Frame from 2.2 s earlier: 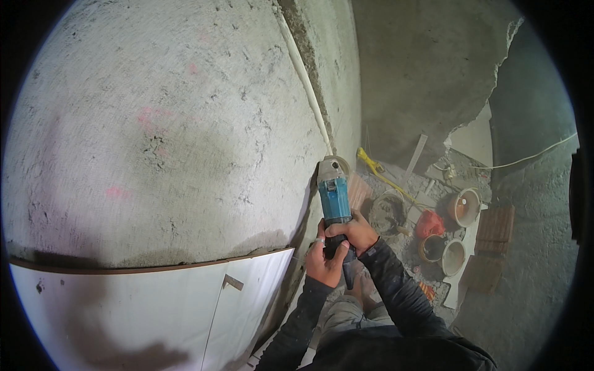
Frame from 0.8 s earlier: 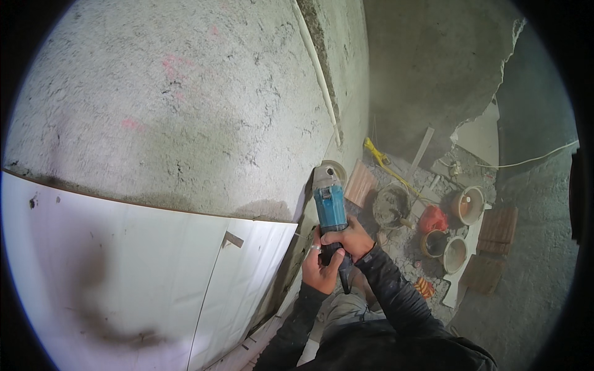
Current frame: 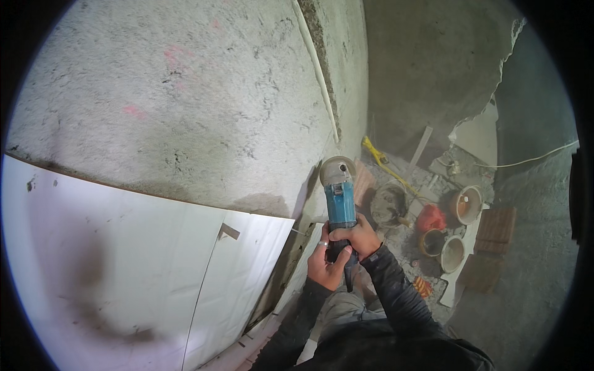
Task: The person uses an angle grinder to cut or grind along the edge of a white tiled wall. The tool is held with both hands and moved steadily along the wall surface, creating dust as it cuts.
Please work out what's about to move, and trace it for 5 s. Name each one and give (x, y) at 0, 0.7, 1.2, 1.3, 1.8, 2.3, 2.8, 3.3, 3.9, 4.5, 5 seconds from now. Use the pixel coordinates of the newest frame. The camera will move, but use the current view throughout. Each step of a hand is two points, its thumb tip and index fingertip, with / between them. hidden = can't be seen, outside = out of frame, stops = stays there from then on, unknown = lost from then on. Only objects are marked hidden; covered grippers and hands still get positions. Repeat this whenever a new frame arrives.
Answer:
blue angle grinder: (341, 204) (338, 204) (334, 206) (332, 206) (333, 203) (332, 202) (327, 212) (325, 219) (326, 226) (333, 233) (324, 236)
left hand: (348, 249)/(333, 228) (347, 246)/(328, 223) (344, 247)/(324, 225) (342, 248)/(325, 226) (342, 245)/(324, 223) (341, 244)/(324, 222) (339, 254)/(317, 230) (335, 260)/(319, 238) (336, 266)/(316, 244) (344, 276)/(325, 252) (336, 281)/(315, 255)
right hand: (333, 235)/(332, 221) (332, 232)/(330, 226) (327, 236)/(326, 224) (327, 236)/(325, 226) (326, 234)/(322, 224) (326, 233)/(322, 222) (322, 240)/(321, 232) (320, 249)/(317, 241) (320, 256)/(317, 246) (328, 266)/(325, 253) (319, 269)/(317, 256)

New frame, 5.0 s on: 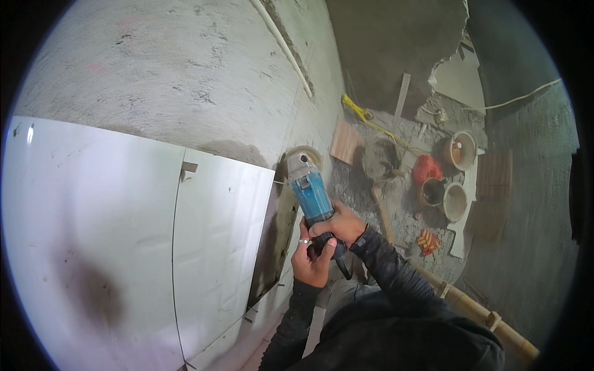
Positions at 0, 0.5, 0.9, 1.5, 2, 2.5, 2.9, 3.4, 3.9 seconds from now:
left hand: (333, 241)/(306, 216) (328, 242)/(306, 219) (328, 238)/(309, 217) (338, 236)/(313, 214) (346, 233)/(317, 212) (345, 232)/(315, 213) (345, 234)/(317, 213) (346, 232)/(316, 214) (352, 229)/(322, 213)
right hand: (312, 230)/(309, 216) (308, 236)/(303, 218) (308, 230)/(304, 214) (320, 230)/(313, 216) (326, 227)/(319, 218) (326, 224)/(319, 217) (324, 224)/(318, 217) (325, 223)/(319, 216) (332, 220)/(323, 212)

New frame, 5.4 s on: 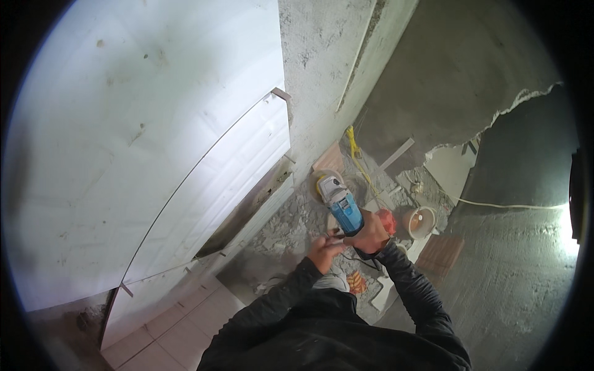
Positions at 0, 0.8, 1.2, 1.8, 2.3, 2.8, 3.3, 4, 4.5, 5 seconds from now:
blue angle grinder: (345, 211) (317, 192) (317, 189) (317, 183) (314, 182) (311, 183) (310, 182) (311, 178) stops
left hand: (341, 242)/(341, 233) (334, 201)/(331, 202) (334, 200)/(331, 200) (333, 193)/(330, 194) (332, 191)/(329, 194) (328, 193)/(325, 193) (326, 193)/(324, 192) (328, 190)/(325, 190) stops
right hand: (342, 239)/(349, 217) (329, 210)/(330, 196) (328, 209)/(330, 194) (326, 204)/(328, 188) (326, 201)/(328, 188) (323, 203)/(325, 188) (323, 204)/(321, 186) (322, 200)/(324, 183) stops

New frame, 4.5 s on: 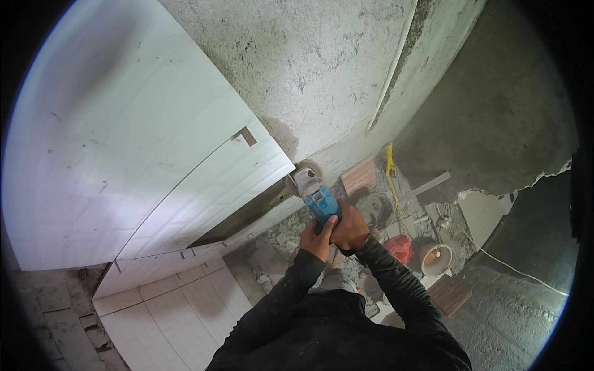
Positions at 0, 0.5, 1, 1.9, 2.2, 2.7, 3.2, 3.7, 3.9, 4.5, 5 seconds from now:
blue angle grinder: (321, 202) (322, 199) (321, 200) (320, 206) (323, 208) (311, 214) (304, 213) (304, 209) (303, 208) (310, 218) (345, 244)
left hand: (333, 218)/(333, 216) (335, 216)/(336, 214) (333, 217)/(334, 216) (331, 222)/(332, 219) (334, 224)/(334, 222) (320, 230)/(323, 228) (312, 228)/(314, 227) (314, 227)/(314, 221) (313, 226)/(313, 221) (319, 234)/(321, 231) (319, 299)/(332, 288)
right hand: (325, 227)/(333, 210) (326, 223)/(336, 208) (325, 225)/(334, 209) (326, 228)/(333, 214) (328, 230)/(334, 212) (317, 237)/(326, 219) (310, 237)/(320, 221) (309, 233)/(321, 219) (308, 232)/(320, 218) (313, 240)/(325, 227) (325, 271)/(341, 256)

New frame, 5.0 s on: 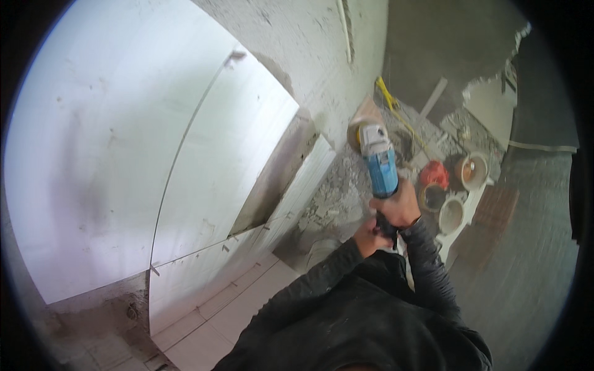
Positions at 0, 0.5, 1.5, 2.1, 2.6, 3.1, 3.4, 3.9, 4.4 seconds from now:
blue angle grinder: (381, 171) (344, 227) (298, 187) (294, 179) (290, 178) (291, 172) (290, 174) (286, 181) (280, 193)
left hand: (381, 242)/(388, 225) (331, 282)/(343, 273) (284, 222)/(288, 206) (286, 220)/(285, 198) (281, 218)/(281, 200) (282, 212)/(283, 196) (280, 215)/(281, 200) (278, 224)/(277, 203) (274, 234)/(272, 212)
right hand: (374, 202)/(383, 181) (326, 263)/(337, 239) (283, 217)/(290, 207) (279, 210)/(288, 199) (275, 211)/(285, 201) (276, 205)/(285, 195) (276, 207)/(284, 197) (272, 214)/(283, 203) (267, 226)/(274, 214)

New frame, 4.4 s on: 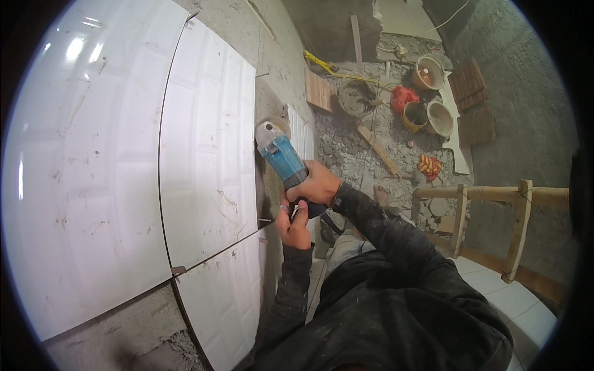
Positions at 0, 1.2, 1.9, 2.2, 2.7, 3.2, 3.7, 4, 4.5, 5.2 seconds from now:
blue angle grinder: (283, 158) (284, 181) (286, 197) (286, 201) (290, 198) (295, 179) (291, 175) (287, 174) (287, 180) (288, 200)
left hand: (302, 199)/(287, 185) (303, 225)/(288, 209) (306, 240)/(290, 223) (307, 245)/(291, 227) (309, 239)/(294, 222) (316, 221)/(300, 204) (312, 216)/(294, 200) (309, 214)/(293, 199) (310, 221)/(292, 204) (313, 238)/(293, 221)
right hand: (290, 196)/(291, 185) (292, 220)/(289, 208) (294, 235)/(291, 220) (294, 239)/(291, 224) (299, 236)/(295, 221) (303, 217)/(299, 204) (297, 212)/(294, 201) (295, 211)/(292, 199) (297, 216)/(293, 205) (298, 235)/(294, 222)

